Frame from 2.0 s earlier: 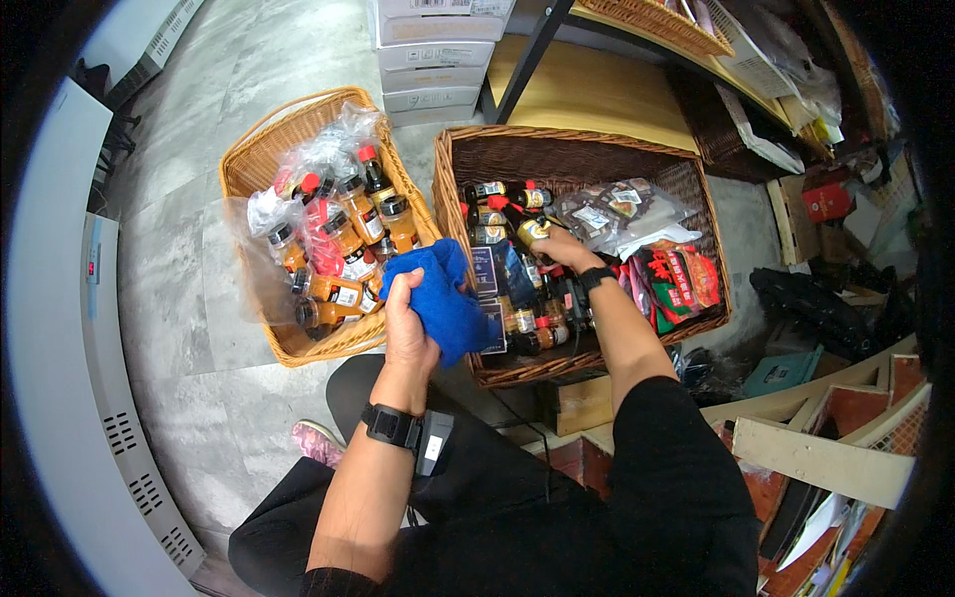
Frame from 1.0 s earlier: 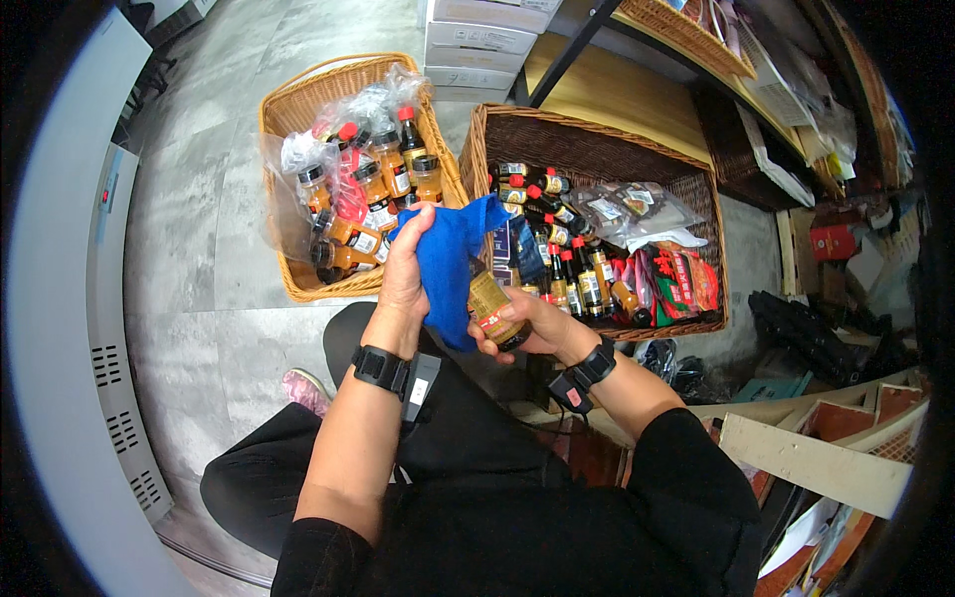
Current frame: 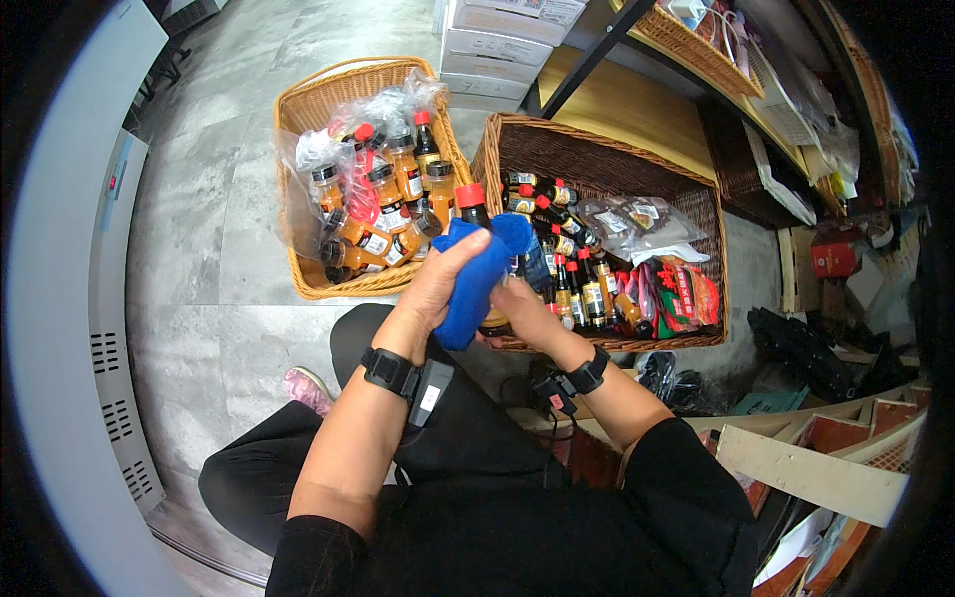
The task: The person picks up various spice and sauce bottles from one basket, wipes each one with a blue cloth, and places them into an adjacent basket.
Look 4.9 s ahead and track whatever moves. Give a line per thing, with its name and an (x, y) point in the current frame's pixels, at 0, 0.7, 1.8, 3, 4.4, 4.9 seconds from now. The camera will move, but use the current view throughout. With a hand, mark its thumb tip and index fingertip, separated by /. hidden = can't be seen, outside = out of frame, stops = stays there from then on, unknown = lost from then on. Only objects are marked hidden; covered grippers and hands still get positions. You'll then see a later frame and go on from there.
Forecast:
blue cloth: (477, 276) (490, 297) (458, 285) (426, 260) (440, 248) (464, 252)
dark sauce bottle with red cap: (483, 257) (504, 255) (471, 229) (343, 107) (344, 137) (344, 137)
left hand: (475, 228)/(488, 235) (510, 266)/(514, 244) (439, 214)/(470, 221) (383, 224)/(405, 220) (394, 204)/(433, 202) (426, 204)/(453, 204)
right hand: (485, 285)/(470, 295) (489, 223)/(490, 187) (477, 223)/(505, 178) (373, 96)/(385, 83) (563, 181)/(553, 182) (532, 271)/(546, 278)

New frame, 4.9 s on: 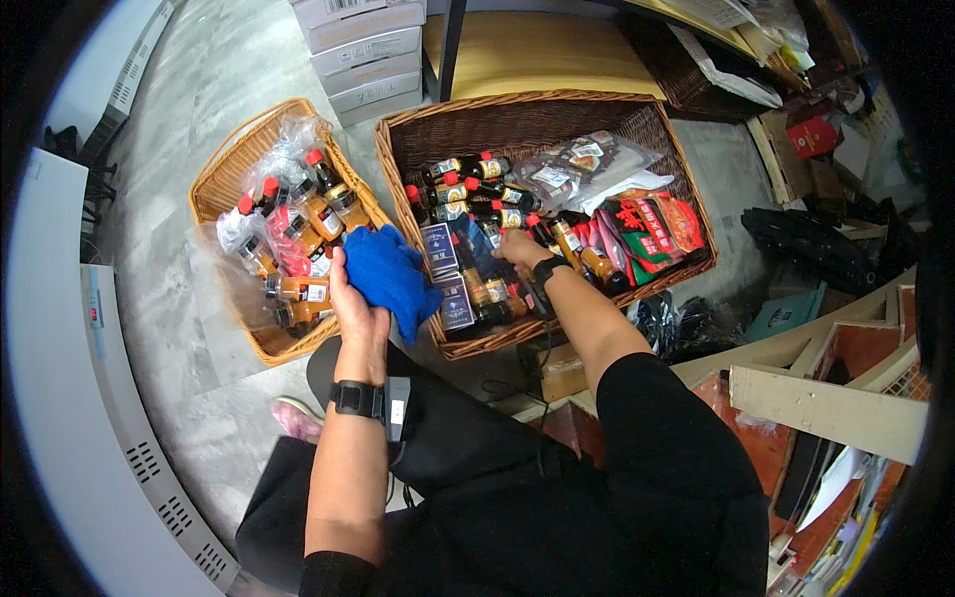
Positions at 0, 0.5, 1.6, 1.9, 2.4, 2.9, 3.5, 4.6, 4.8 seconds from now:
blue cloth: (389, 276) (405, 270) (407, 279) (418, 297) (422, 298) (417, 289) (387, 292) (377, 286) (377, 290)
dark blue packet: (477, 246) (476, 224) (440, 279) (395, 237) (400, 237) (372, 225) (388, 201) hidden hidden
left hand: (334, 246)/(364, 233) (355, 236)/(387, 226) (385, 242)/(387, 227) (407, 259)/(421, 233) (430, 259)/(430, 241) (406, 243)/(415, 231) (366, 249)/(358, 248) (335, 252)/(355, 243) (341, 253)/(359, 244)
right hand: (491, 255)/(508, 257) (492, 239)/(496, 235) (485, 266)/(467, 260) (446, 227)/(437, 225) (430, 206)/(420, 197) (424, 205)/(423, 181) (435, 181)/(436, 163) (512, 216)/(514, 216) (515, 247)/(520, 246)

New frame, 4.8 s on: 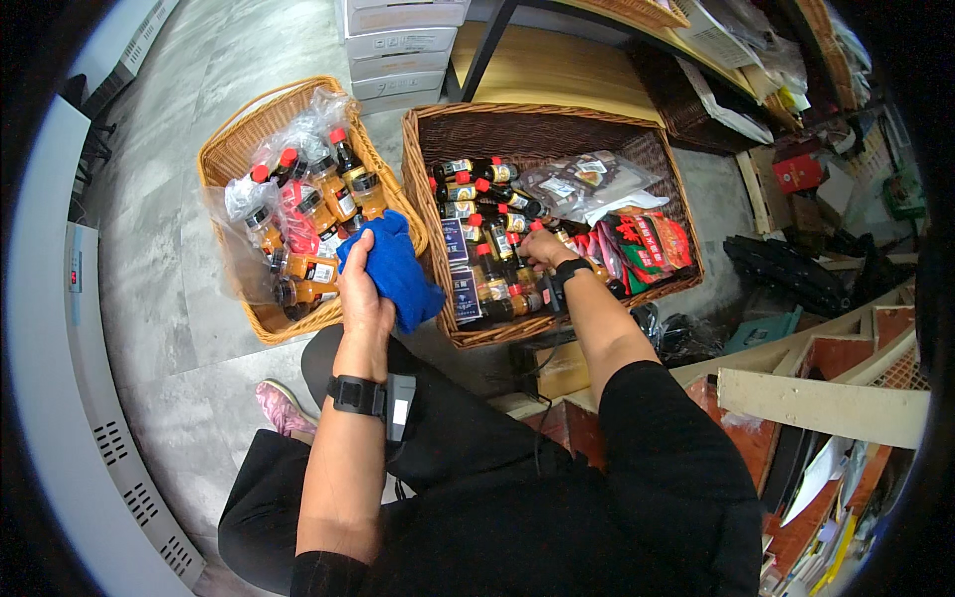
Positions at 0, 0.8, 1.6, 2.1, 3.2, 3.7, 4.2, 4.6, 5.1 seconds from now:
blue cloth: (398, 270) (415, 262) (449, 285) (439, 289) (427, 281) (421, 277) (414, 277) (415, 264) (414, 277)
dark sauce bottle with red cap: hidden (516, 258) (475, 268) (482, 257) (466, 208) (406, 240) (406, 240) (405, 253) (441, 282)
left hand: (368, 228)/(385, 223) (388, 224)/(404, 220) (442, 232)/(433, 226) (411, 219)/(436, 222) (405, 218)/(429, 223) (393, 216)/(401, 212) (379, 217)/(380, 208) (426, 231)/(354, 199) (390, 222)/(394, 216)
right hand: (519, 250)/(524, 249) (500, 245)/(521, 233) (476, 289)/(466, 260) (502, 274)/(484, 238) (498, 191)/(486, 161) (423, 230)/(417, 192) (435, 275)/(427, 212) (436, 278)/(426, 221) (462, 311)/(442, 254)

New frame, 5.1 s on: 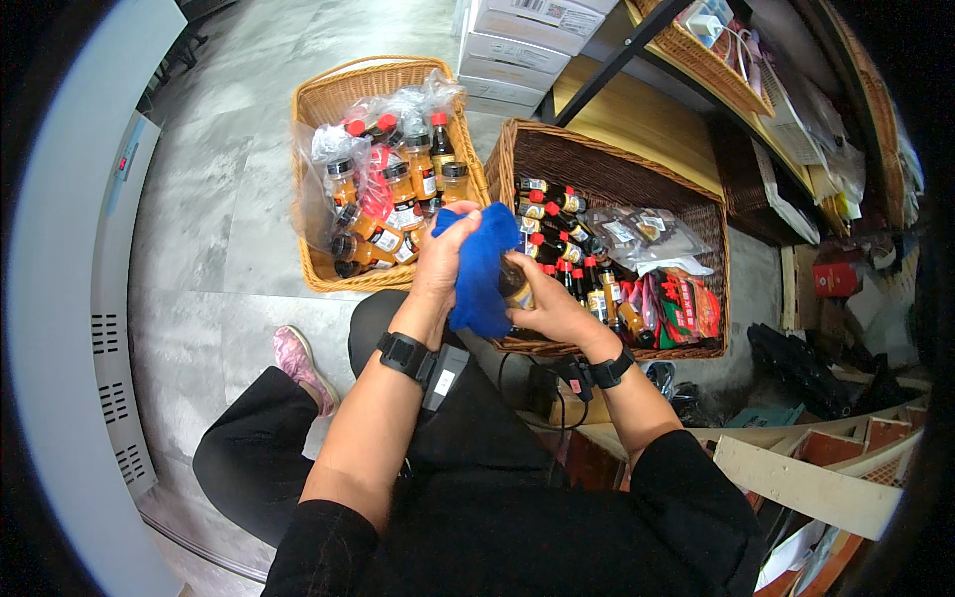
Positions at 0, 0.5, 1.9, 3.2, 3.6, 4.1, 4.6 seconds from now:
blue cloth: (480, 269) (490, 269) (460, 286) (464, 271) (472, 273) (475, 273) (498, 276)
dark sauce bottle with red cap: (509, 279) (523, 275) (382, 166) (360, 194) stops
orange spice jar with black lid: hidden hidden hidden (551, 328) (540, 323) (549, 301) (510, 242)
left hand: (475, 211)/(477, 208) (492, 214)/(496, 204) (449, 243)/(442, 237) (458, 230)/(456, 232) (470, 238)/(466, 237) (470, 238)/(469, 230) (510, 233)/(501, 207)
right hand: (511, 314)/(507, 257) (524, 309)/(512, 261) (389, 194)/(389, 155) (555, 272)/(552, 271) (543, 337)/(523, 326) (552, 319)/(538, 299) (501, 228)/(511, 215)

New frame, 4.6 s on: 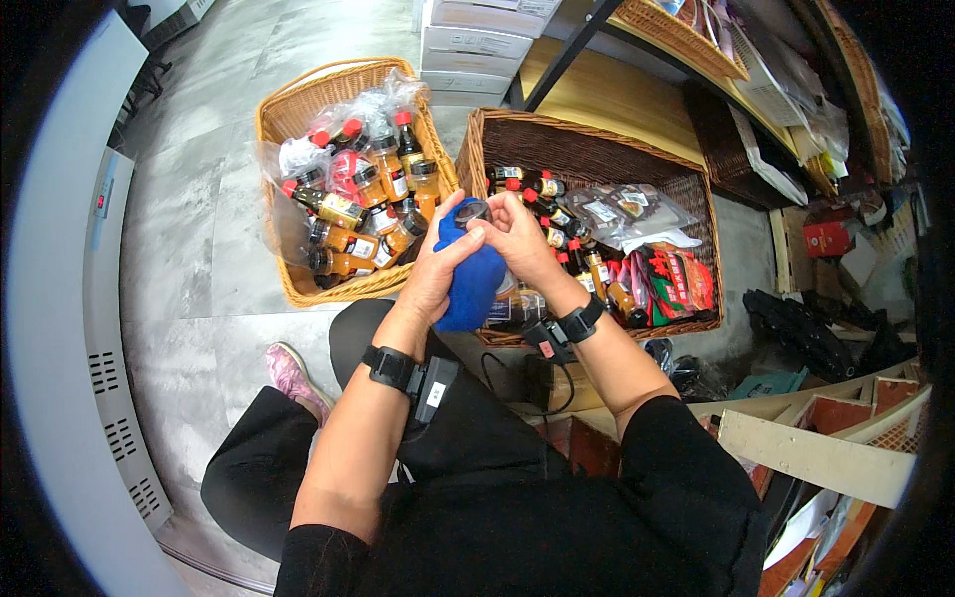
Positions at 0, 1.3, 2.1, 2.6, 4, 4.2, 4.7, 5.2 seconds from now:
blue cloth: (472, 275) (456, 293) (445, 273) (444, 273) (453, 291) (445, 283) (437, 260) (402, 263)
orange spice jar with black lid: (477, 239) (491, 281) (455, 243) (439, 232) (448, 229) (427, 220) (393, 130) (327, 118)
left hand: (478, 229)/(468, 203) (451, 216)/(469, 229) (440, 215)/(427, 206) (439, 217)/(444, 212) (428, 208)/(457, 216) (423, 211)/(445, 215) (401, 217)/(417, 218) (359, 238)/(377, 233)
right hand: (470, 224)/(479, 210) (494, 302)/(495, 270) (479, 230)/(465, 241) (471, 229)/(457, 241) (428, 249)/(431, 203) (434, 241)/(430, 191) (417, 132)/(432, 93) (333, 121)/(336, 103)

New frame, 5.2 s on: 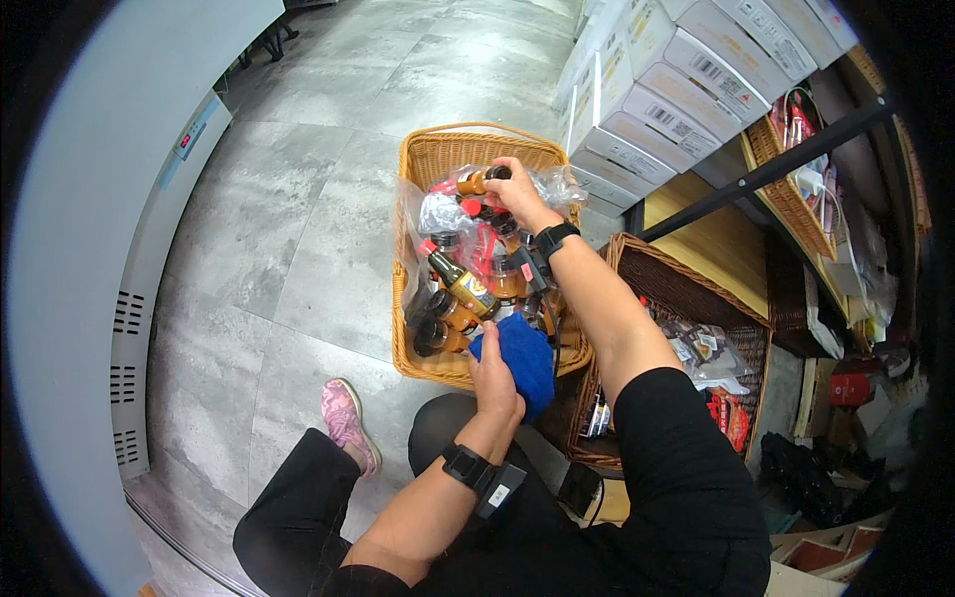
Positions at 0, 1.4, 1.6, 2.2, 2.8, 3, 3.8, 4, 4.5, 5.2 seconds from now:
blue cloth: (522, 363) (574, 362) (577, 348) (580, 353) (586, 352) (594, 355) (571, 366) (592, 374) (590, 386) (575, 380)
orange spice jar with black lid: hidden hidden hidden hidden (649, 354) (670, 363) (610, 373) (636, 383) (634, 366) (609, 368)
left hand: (490, 325)/(503, 323) (556, 322)/(588, 325) (545, 318)/(581, 321) (549, 315)/(581, 313) (556, 313)/(586, 314) (566, 313)/(599, 314) (564, 315)/(591, 319) (594, 331)/(611, 337) (605, 343)/(612, 346) (588, 328)/(596, 332)
right hand: (485, 185)/(491, 166) (597, 376)/(600, 329) (581, 395)/(583, 357) (648, 354)/(655, 344) (644, 364)/(650, 352) (675, 371)/(691, 362) (617, 415)/(640, 380) (658, 413)/(666, 382) (660, 356)/(649, 335) (639, 338)/(612, 325)

